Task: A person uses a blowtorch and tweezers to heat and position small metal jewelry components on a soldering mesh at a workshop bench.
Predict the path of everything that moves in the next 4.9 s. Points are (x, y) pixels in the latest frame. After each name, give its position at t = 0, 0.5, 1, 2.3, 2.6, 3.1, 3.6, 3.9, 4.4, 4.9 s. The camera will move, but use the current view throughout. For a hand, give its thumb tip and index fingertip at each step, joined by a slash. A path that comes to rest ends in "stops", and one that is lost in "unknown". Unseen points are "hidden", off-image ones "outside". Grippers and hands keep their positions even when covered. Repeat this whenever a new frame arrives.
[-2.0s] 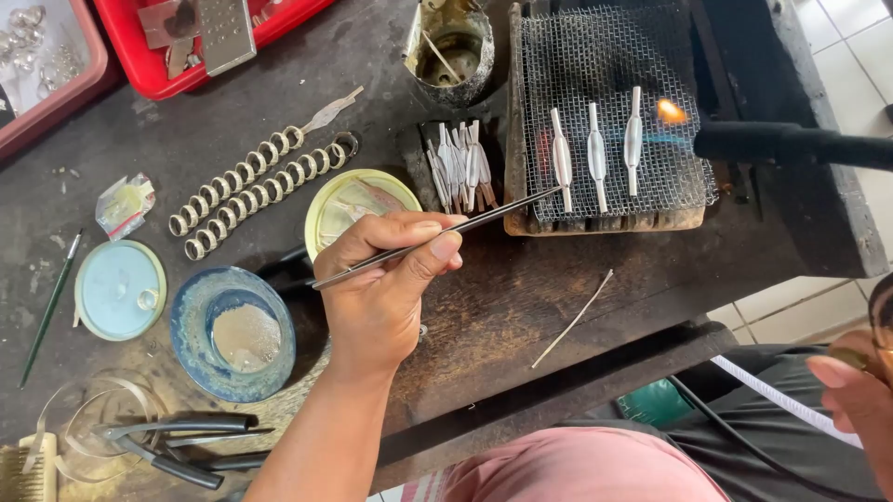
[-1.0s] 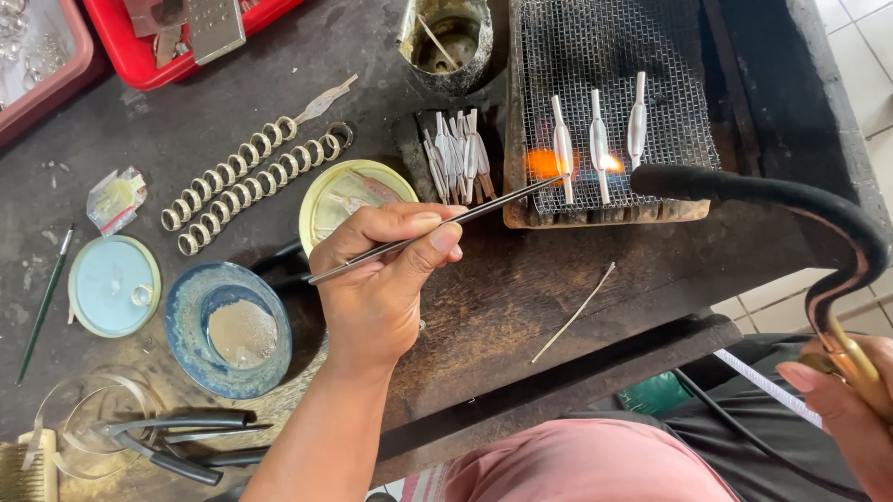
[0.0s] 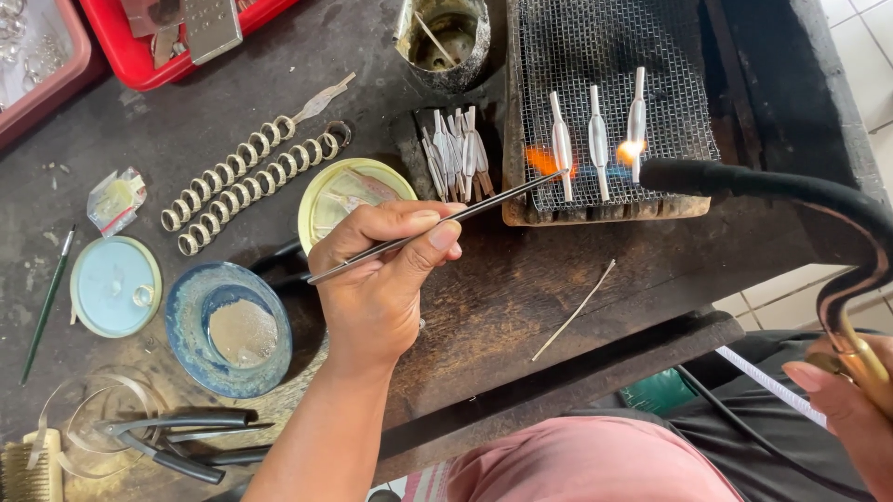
metal tweezers: (435, 226) (435, 228) (430, 226) (414, 235) (404, 258) (375, 258) (516, 267) (521, 263) (524, 262) (532, 258)
blowtorch with curved black neck: (767, 184) (764, 190) (782, 188) (849, 156) (786, 179) (888, 83) (807, 114) (810, 121) stops
tiny silver strip: (568, 172) (567, 172) (560, 171) (549, 179) (545, 235) (557, 264) stops
left hand: (450, 233)/(428, 235) (451, 234)/(426, 239) (444, 234)/(422, 236) (425, 243)/(408, 238) (417, 256)/(404, 260) (387, 256)/(373, 237) (533, 251)/(523, 233) (538, 247)/(529, 230) (541, 245)/(533, 228) (544, 248)/(547, 234)
right hand: (797, 369)/(815, 356) (792, 370)/(807, 381) (811, 377)/(824, 382) (835, 372)/(851, 384) (807, 369)/(814, 363) (843, 338)/(832, 377) (802, 329)/(809, 333) (802, 330)/(809, 342) (799, 333)/(809, 342) (806, 332)/(808, 345)

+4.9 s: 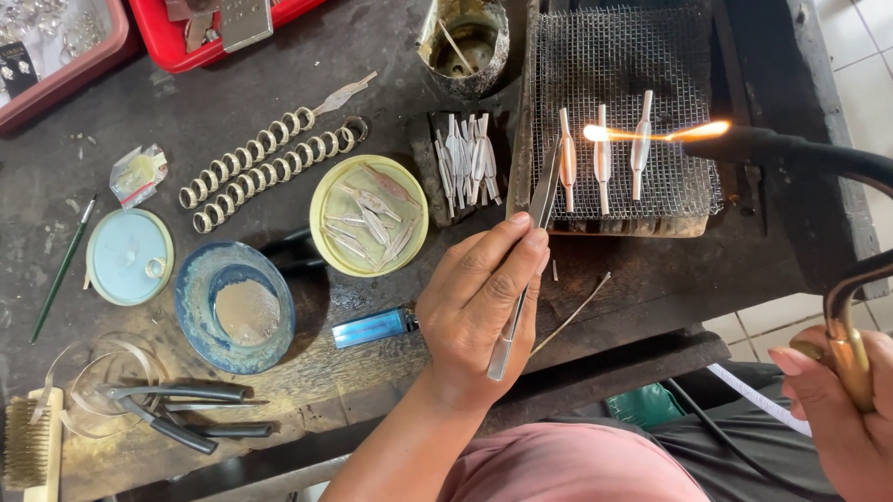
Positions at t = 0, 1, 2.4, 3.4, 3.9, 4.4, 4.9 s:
metal tweezers: (527, 259) (535, 263) (468, 254) (505, 245) (506, 244) (517, 248) (531, 250)
blowtorch with curved black neck: (809, 155) (819, 149) (808, 176) (785, 169) stops
left hand: (539, 252)/(542, 237) (542, 260)/(558, 249) (485, 258)/(465, 228) (520, 249)/(501, 217) (523, 248)/(505, 215) (533, 249)/(522, 221) (534, 254)/(541, 230)
right hand: (787, 356)/(789, 369) (789, 356)/(794, 352) (819, 356)/(827, 363) (815, 338)/(827, 336) (812, 338)/(824, 335) stops

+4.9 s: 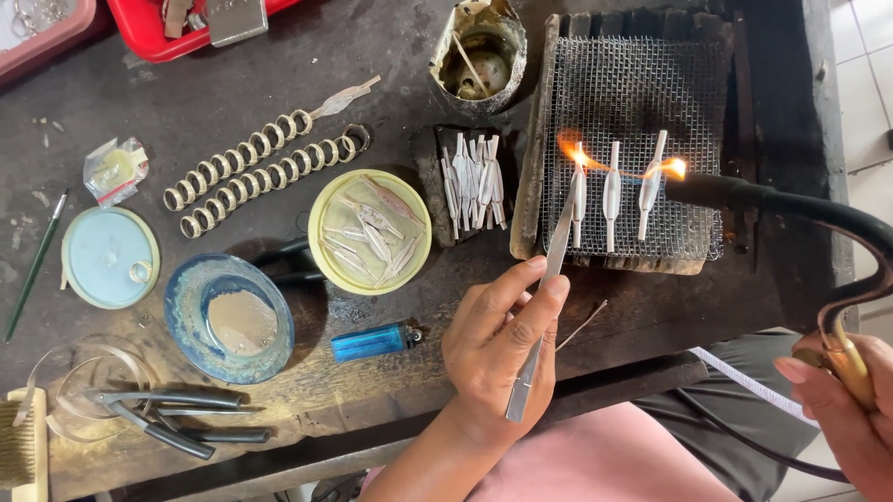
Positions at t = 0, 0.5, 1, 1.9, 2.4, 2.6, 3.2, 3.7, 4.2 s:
metal tweezers: (546, 297) (523, 288) (523, 286) (535, 297) (537, 302) (505, 285) (501, 279) (512, 292) (525, 302)
left hand: (546, 295)/(559, 285) (533, 285)/(537, 271) (535, 282)/(535, 270) (532, 299)/(564, 284) (536, 297)/(566, 290) (526, 285)/(519, 266) (524, 273)/(516, 251) (536, 284)/(520, 262) (548, 291)/(532, 273)
right hand: (788, 367)/(794, 360) (781, 374)/(788, 370) (779, 375)/(786, 377) (780, 376)/(787, 373) (784, 372)/(787, 376) (787, 373)/(790, 381) (781, 376)/(788, 383) (784, 377)/(788, 387) (783, 378)/(791, 380)

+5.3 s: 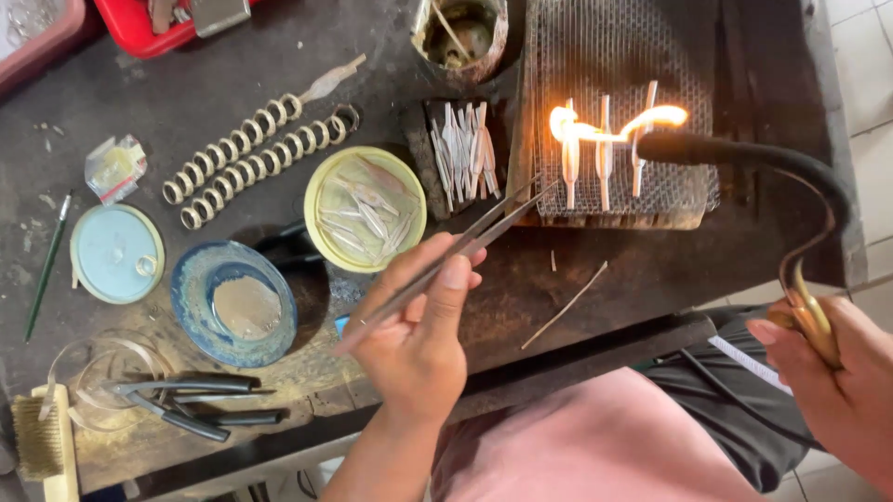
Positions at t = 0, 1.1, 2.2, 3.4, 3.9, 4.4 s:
metal tweezers: (446, 265) (449, 277) (504, 390) (412, 284) (422, 248) (423, 241)
blowtorch with curved black neck: (748, 155) (864, 339) (856, 369) (860, 127) (854, 137) (853, 135)
left hand: (459, 269)/(449, 238) (460, 275)/(465, 267) (519, 376)/(510, 369) (416, 287)/(418, 273) (429, 242)/(436, 236) (438, 233)/(445, 227)
right hand: (764, 329)/(770, 338) (797, 352)/(795, 372) (797, 358)/(793, 381) (793, 350)/(791, 367) (790, 356)/(783, 374) (789, 352)/(783, 378)

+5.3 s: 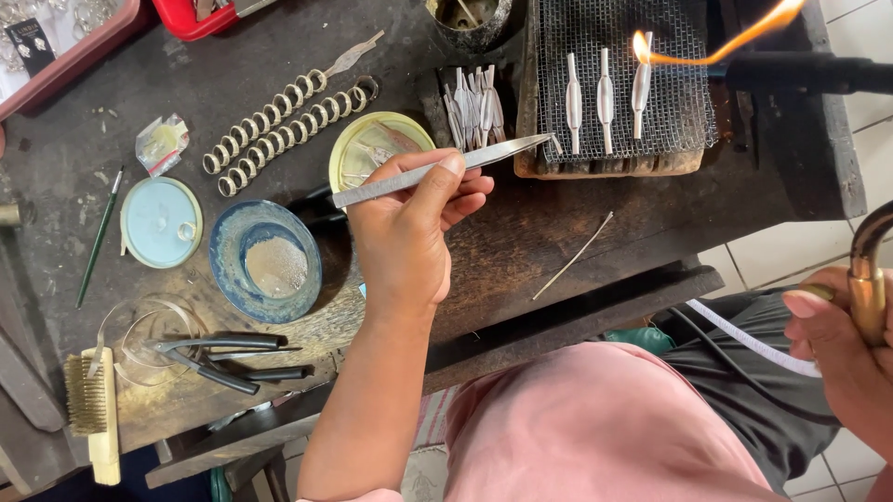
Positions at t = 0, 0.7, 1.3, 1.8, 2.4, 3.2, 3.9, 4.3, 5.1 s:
metal tweezers: (441, 169) (433, 173) (438, 203) (429, 204) (431, 198) (424, 219) (444, 216) (472, 265) (489, 274)
blowtorch with curved black neck: (847, 74) (846, 78) (821, 96) (823, 93) (824, 92) (822, 93) (820, 87) (823, 92) (849, 95)
tiny silver strip: (557, 144) (543, 121) (527, 140) (527, 144) (526, 144) (526, 149) (526, 149) (535, 141) (597, 127)
left hand: (453, 158)/(457, 157) (434, 169)/(435, 163) (443, 199)/(448, 193) (433, 202)/(436, 197) (438, 192)/(440, 189) (432, 214)/(435, 211) (451, 211)/(453, 206) (480, 260)/(496, 230) (533, 244)/(514, 228)
right hand: (800, 291)/(797, 320) (798, 297)/(795, 320) (780, 302)/(784, 309) (780, 298)/(786, 319) (784, 299)/(781, 321) (783, 297)/(784, 316) (786, 298)/(784, 315) (798, 297)/(805, 294) (813, 299)/(810, 309)

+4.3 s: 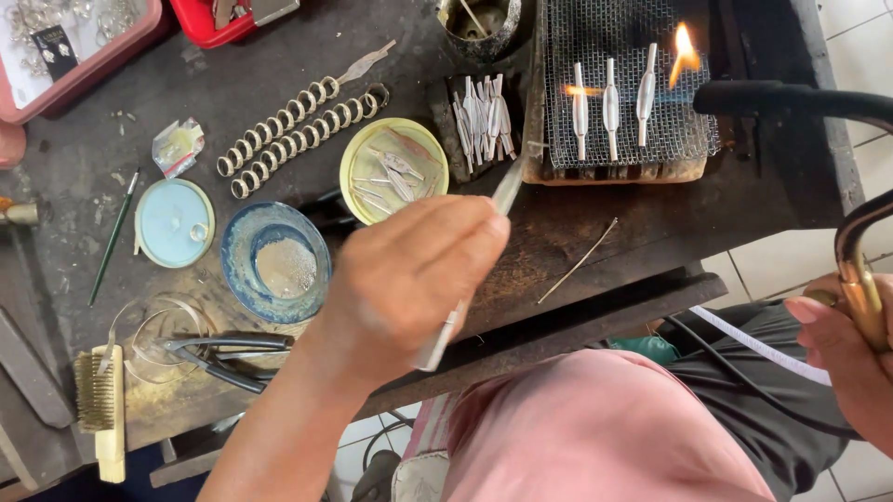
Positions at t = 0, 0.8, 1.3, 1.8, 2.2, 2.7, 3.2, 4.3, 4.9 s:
metal tweezers: (477, 262) (493, 272) (464, 190) (466, 183) (466, 184) (467, 185) (469, 177) (493, 213) (510, 227)
blowtorch with curved black neck: (820, 103) (846, 106) (839, 102) (837, 105) (835, 102) (835, 104) (841, 105) (838, 108) (838, 113)
tiny silver strip: (539, 144) (598, 130) (571, 132) (572, 133) (574, 134) (573, 135) (568, 145) (571, 150) (571, 153)
left hand: (484, 257)/(500, 229) (536, 243)/(518, 226) (472, 190)/(469, 178) (472, 183)/(471, 174) (472, 184)/(472, 177) (474, 184)/(471, 178) (489, 165)/(486, 168) (511, 204)/(504, 199) (526, 216)/(524, 208)
right hand: (800, 304)/(807, 301) (814, 306)/(811, 317) (802, 307)/(803, 309) (801, 304)/(801, 315) stops

